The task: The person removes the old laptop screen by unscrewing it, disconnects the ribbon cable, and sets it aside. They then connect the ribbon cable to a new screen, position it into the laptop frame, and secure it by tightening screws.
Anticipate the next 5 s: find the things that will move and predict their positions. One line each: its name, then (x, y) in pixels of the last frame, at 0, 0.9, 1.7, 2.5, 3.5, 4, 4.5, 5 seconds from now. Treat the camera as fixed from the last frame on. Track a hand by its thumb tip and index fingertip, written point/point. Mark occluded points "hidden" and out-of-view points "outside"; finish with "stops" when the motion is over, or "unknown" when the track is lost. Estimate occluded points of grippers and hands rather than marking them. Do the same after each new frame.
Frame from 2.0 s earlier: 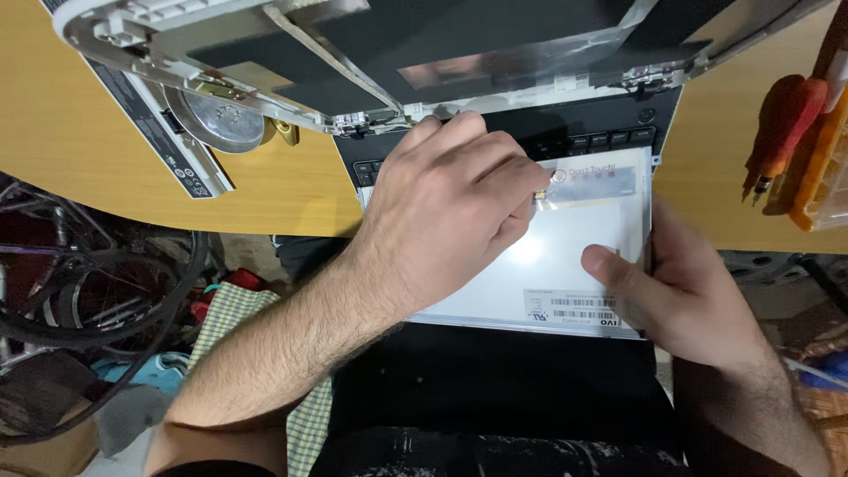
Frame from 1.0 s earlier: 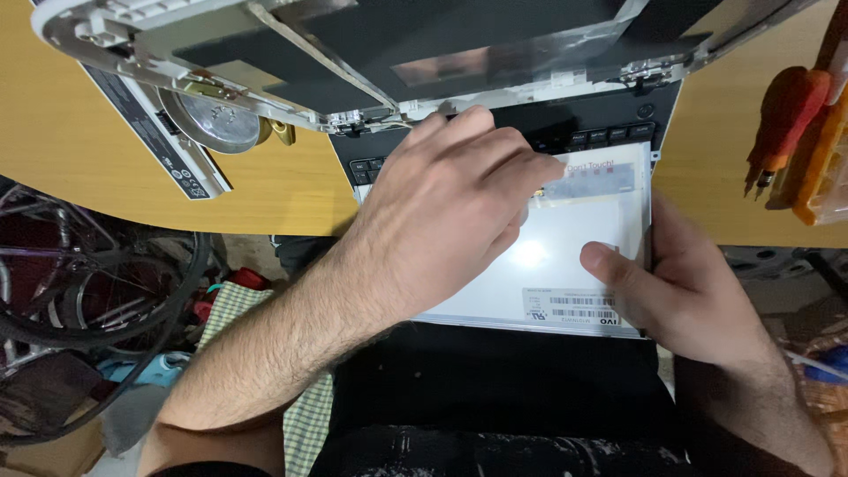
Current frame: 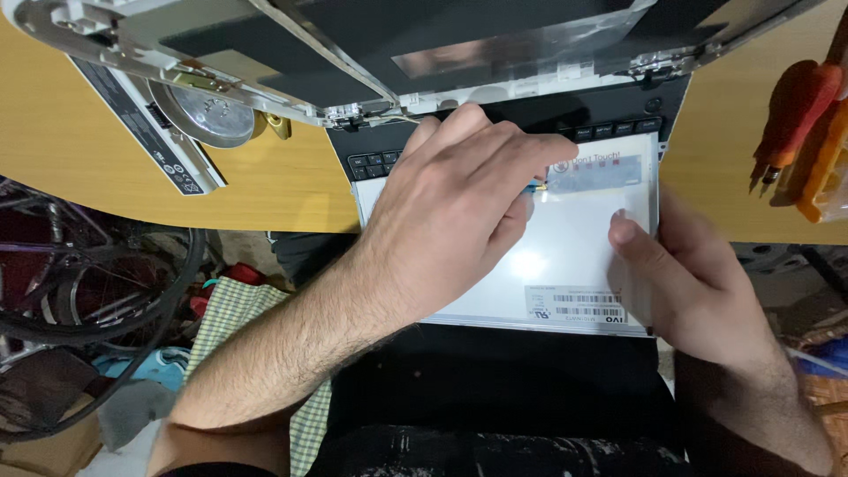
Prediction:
laptop LCD screen panel: (527, 245) (512, 243) (500, 240) (497, 253) (546, 149) (514, 54) (497, 11) (508, 36)
small white laptop with black keyboard: (517, 113) (517, 113) (517, 113) (517, 113) (517, 113) (517, 113) (497, 106) (506, 179)
display ribbon cable: (535, 184) (515, 162) (508, 163) (495, 165) stops
left hand: (505, 188)/(561, 159) (514, 197)/(496, 177) (493, 182)/(490, 197) (309, 220)/(354, 213) (327, 196)/(293, 180) (287, 128)/(261, 114) (301, 82)/(327, 78) (303, 98)/(350, 122)
right hand: (620, 226)/(585, 183) (612, 229)/(576, 184) (602, 227)/(573, 188) (609, 222)/(574, 186) (681, 118)/(709, 119) (717, 41)/(744, 34) (689, 12)/(704, 3) (719, 65)/(685, 84)

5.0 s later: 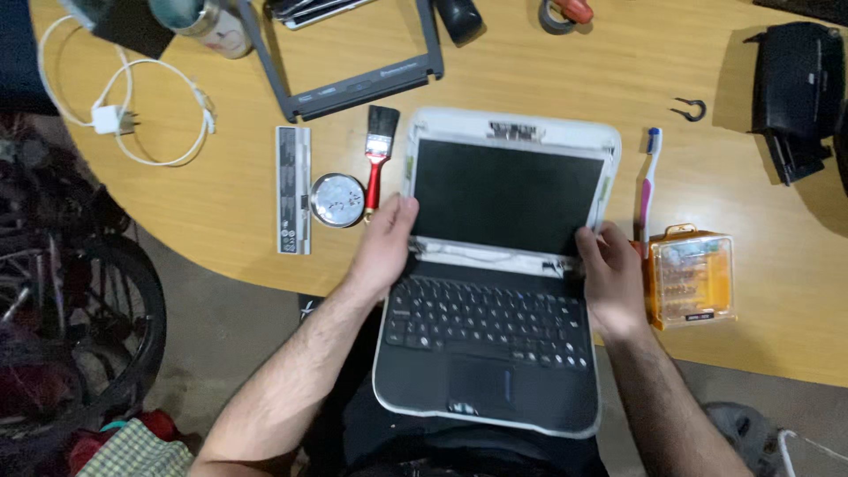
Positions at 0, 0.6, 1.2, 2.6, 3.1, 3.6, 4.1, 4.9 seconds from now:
laptop LCD screen panel: (505, 197) (487, 242) (488, 238) (493, 236) (497, 240) (504, 240) stops
small white laptop with black keyboard: (493, 278) (487, 307) stops
left hand: (421, 197)/(428, 218) (410, 281)/(399, 250) (414, 283)/(411, 242) (415, 268)/(407, 235) (419, 273)/(434, 214) (447, 283)/(473, 212) (471, 274)/(497, 210) (488, 279)/(505, 200)
right hand: (586, 226)/(576, 235) (555, 277)/(568, 270) (547, 288)/(573, 254) (560, 290)/(580, 244) (569, 291)/(570, 215) (574, 281)/(568, 211) (533, 283)/(527, 206) (527, 190)/(525, 190)

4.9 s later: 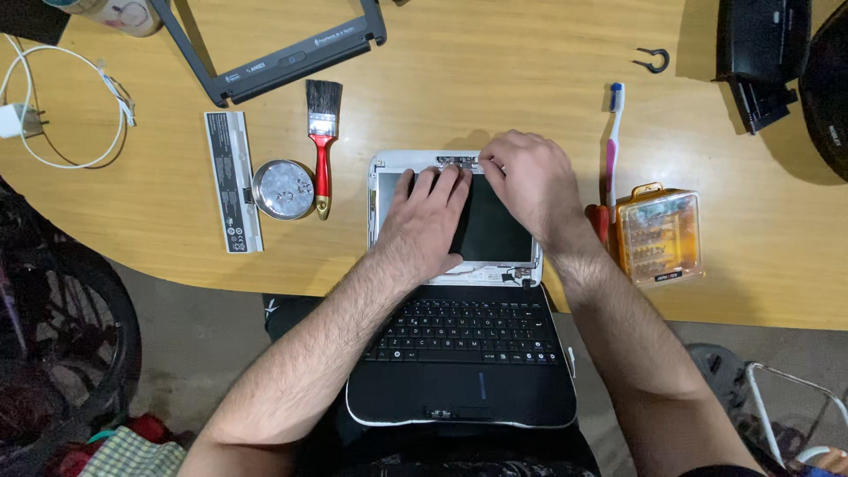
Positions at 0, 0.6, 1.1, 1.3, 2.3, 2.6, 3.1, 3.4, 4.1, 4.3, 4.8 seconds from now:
laptop LCD screen panel: (470, 219) (469, 220) (470, 218) (470, 218) (466, 220) (466, 220) (469, 220) (447, 220) stops
red-orange screwdriver: (600, 225) (600, 225) (600, 225) (600, 225) (600, 225) (600, 225) (597, 223) (595, 221) (571, 234) (534, 236) (415, 235)
round metal screw dish: (284, 188) (284, 188) (284, 188) (284, 188) (284, 188) (284, 188) (284, 188) (284, 188) (284, 188) (290, 193) (330, 240)
left hand: (455, 260)/(465, 176) (454, 260)/(466, 173) (454, 261)/(466, 172) (453, 260)/(464, 173) (451, 260)/(464, 174) (452, 260)/(464, 175) (454, 260)/(465, 173) (435, 262)/(439, 210) (314, 238)/(272, 210) (304, 231)/(239, 165) (350, 272)/(290, 212)
right hand: (488, 162)/(487, 162) (488, 164)/(488, 163) (488, 164)/(485, 163) (487, 163)/(489, 162) (488, 162)/(484, 158) (487, 162)/(484, 156) (506, 162)/(499, 155) (582, 217)/(596, 210) (566, 247)/(576, 250) (522, 243)/(529, 237) (414, 244)/(408, 238)

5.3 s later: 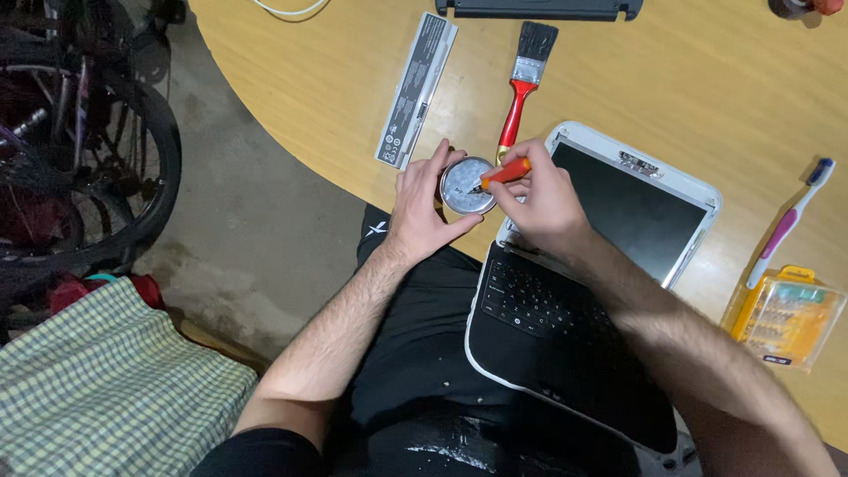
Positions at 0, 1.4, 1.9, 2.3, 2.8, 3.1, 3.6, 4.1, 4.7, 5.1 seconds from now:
red-orange screwdriver: (505, 174) (603, 179) (582, 194) (532, 150) (515, 147) (516, 145) (537, 146) (532, 148) (608, 169) (573, 200)
round metal screw dish: (469, 186) (473, 170) stops
left hand: (484, 219)/(446, 141) (550, 206)/(554, 198) (474, 185)/(460, 170) (489, 204)/(446, 128) (489, 204)/(448, 130) (490, 203)/(449, 130) (490, 200)/(448, 132) (483, 174)/(475, 167) (486, 194)/(479, 194) (513, 236)/(509, 202)
right hand: (491, 188)/(504, 161) (590, 170)/(599, 163) (571, 189)/(585, 177) (510, 156)/(533, 137) (500, 152)/(520, 132) (499, 153)/(519, 132) (521, 146)/(542, 132) (516, 148)/(534, 134) (592, 169)/(615, 154) (545, 212)/(572, 182)

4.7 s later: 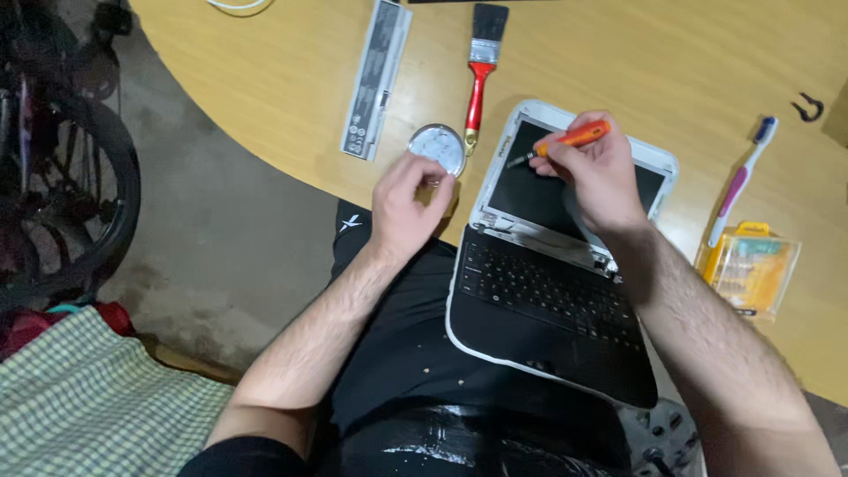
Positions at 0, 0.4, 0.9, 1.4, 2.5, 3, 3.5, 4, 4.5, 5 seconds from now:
red-orange screwdriver: (566, 140) (534, 174) (531, 175) (532, 175) (507, 217) (488, 207) (489, 205) hidden hidden hidden
left hand: (452, 177)/(445, 177) (483, 218)/(477, 185) (482, 216)/(478, 188) (483, 216)/(477, 188) (474, 209)/(478, 189) stops
right hand: (552, 144)/(572, 128) (511, 190)/(535, 158) (508, 192)/(528, 160) (509, 195)/(528, 162) (493, 208)/(498, 214) (514, 201)/(517, 219) (508, 206)/(517, 218) (502, 205)/(524, 209) (504, 199)/(522, 207) (514, 203)/(519, 204)

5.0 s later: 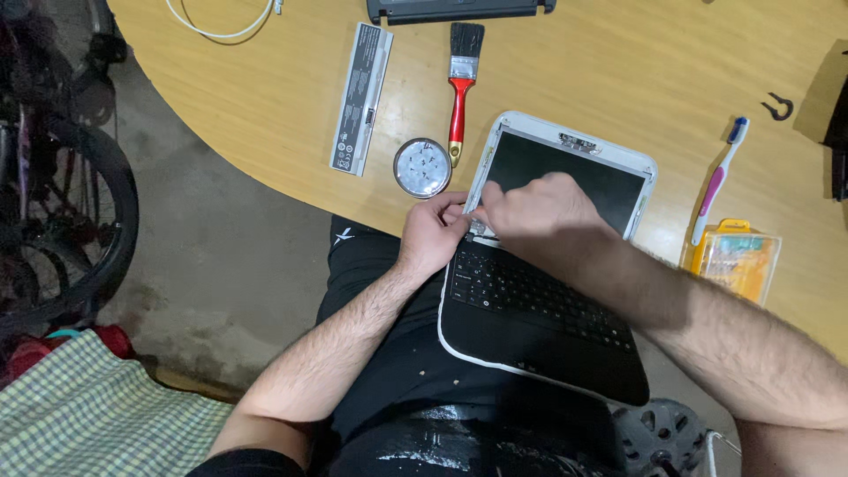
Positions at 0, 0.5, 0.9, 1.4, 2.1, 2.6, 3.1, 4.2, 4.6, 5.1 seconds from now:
red-orange screwdriver: hidden (472, 215) (472, 214) (484, 162) (453, 138) (539, 142) (607, 182) (618, 202) (622, 213) (624, 224)
left hand: (466, 218)/(468, 197) (466, 218)/(470, 196) (468, 218)/(470, 196) (437, 200)/(402, 181) (443, 197)/(387, 138) (478, 189)/(469, 150) (569, 212)/(577, 195) (556, 215)/(558, 210) stops
right hand: (499, 210)/(504, 210) (483, 209)/(496, 212) (476, 203)/(484, 203) (467, 177)/(469, 157) (438, 143)/(438, 130) (538, 135)/(532, 139) (611, 175)/(597, 172) (605, 202)/(602, 192) (596, 213)/(606, 202) (597, 218)/(610, 210)

